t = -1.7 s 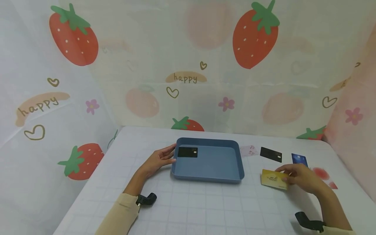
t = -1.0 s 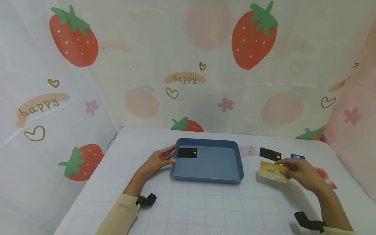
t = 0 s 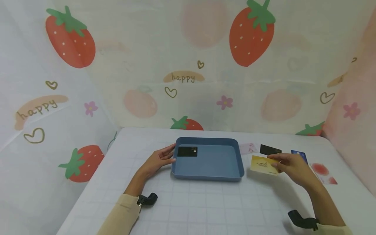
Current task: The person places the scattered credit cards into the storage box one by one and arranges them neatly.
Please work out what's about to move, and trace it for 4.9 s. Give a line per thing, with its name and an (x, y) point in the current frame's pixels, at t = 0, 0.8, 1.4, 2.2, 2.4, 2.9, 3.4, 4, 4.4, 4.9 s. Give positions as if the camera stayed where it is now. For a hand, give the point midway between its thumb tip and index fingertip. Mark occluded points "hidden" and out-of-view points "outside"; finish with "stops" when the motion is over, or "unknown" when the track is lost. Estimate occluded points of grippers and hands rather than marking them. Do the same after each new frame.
gold credit card: (265, 165) (256, 160) (248, 156) (238, 150) (235, 150) (230, 150) (226, 150) (221, 149) (219, 149) (216, 149)
right hand: (261, 158) (253, 153) (245, 149) (236, 144) (233, 143) (229, 143) (225, 143) (220, 142) (218, 142) (216, 143)

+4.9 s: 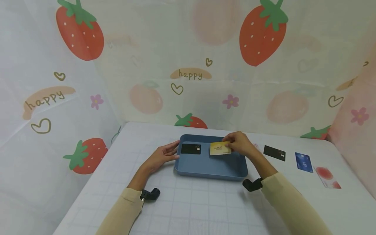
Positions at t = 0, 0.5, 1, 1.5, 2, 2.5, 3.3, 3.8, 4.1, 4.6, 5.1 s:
gold credit card: (220, 148) (218, 149) (217, 149) (215, 149) (213, 150) stops
right hand: (220, 141) (217, 142) (216, 143) (214, 143) (213, 144) (212, 145) (212, 146) (212, 144) (214, 144) (219, 147) (232, 149)

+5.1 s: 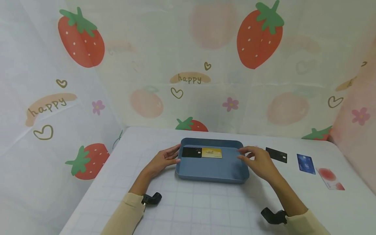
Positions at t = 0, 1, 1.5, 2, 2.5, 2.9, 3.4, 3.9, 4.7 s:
right hand: (233, 151) (256, 146) (264, 146) (274, 147) (286, 148) (297, 152) (314, 156) (320, 165) (320, 176)

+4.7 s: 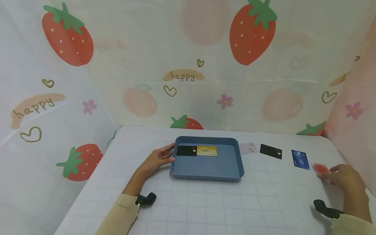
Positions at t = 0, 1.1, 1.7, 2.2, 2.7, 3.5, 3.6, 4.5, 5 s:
white card with red circle: (325, 174) hidden hidden (318, 163) (308, 159) (292, 153) (291, 153) (282, 151) (276, 152)

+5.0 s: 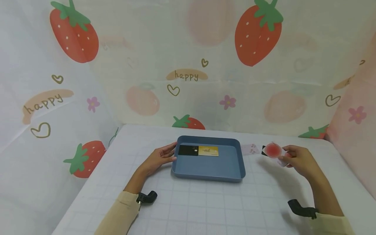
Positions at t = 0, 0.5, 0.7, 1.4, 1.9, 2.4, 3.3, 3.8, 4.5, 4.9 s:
white card with red circle: (277, 154) (269, 155) (265, 155) (257, 156) (249, 151) (239, 150) (228, 148) (223, 149) (219, 149) (219, 149)
right hand: (272, 151) (264, 152) (260, 152) (251, 152) (244, 147) (235, 145) (225, 142) (220, 143) (217, 143) (216, 143)

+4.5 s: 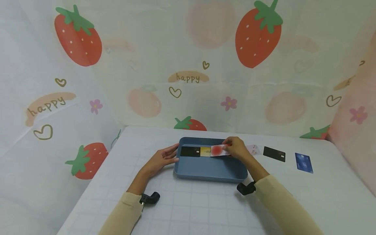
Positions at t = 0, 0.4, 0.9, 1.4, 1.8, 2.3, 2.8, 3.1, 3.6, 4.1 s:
right hand: (219, 144) (218, 144) (219, 146) (219, 146) (220, 146) (219, 146) (218, 147) (220, 147) (229, 147) (240, 143)

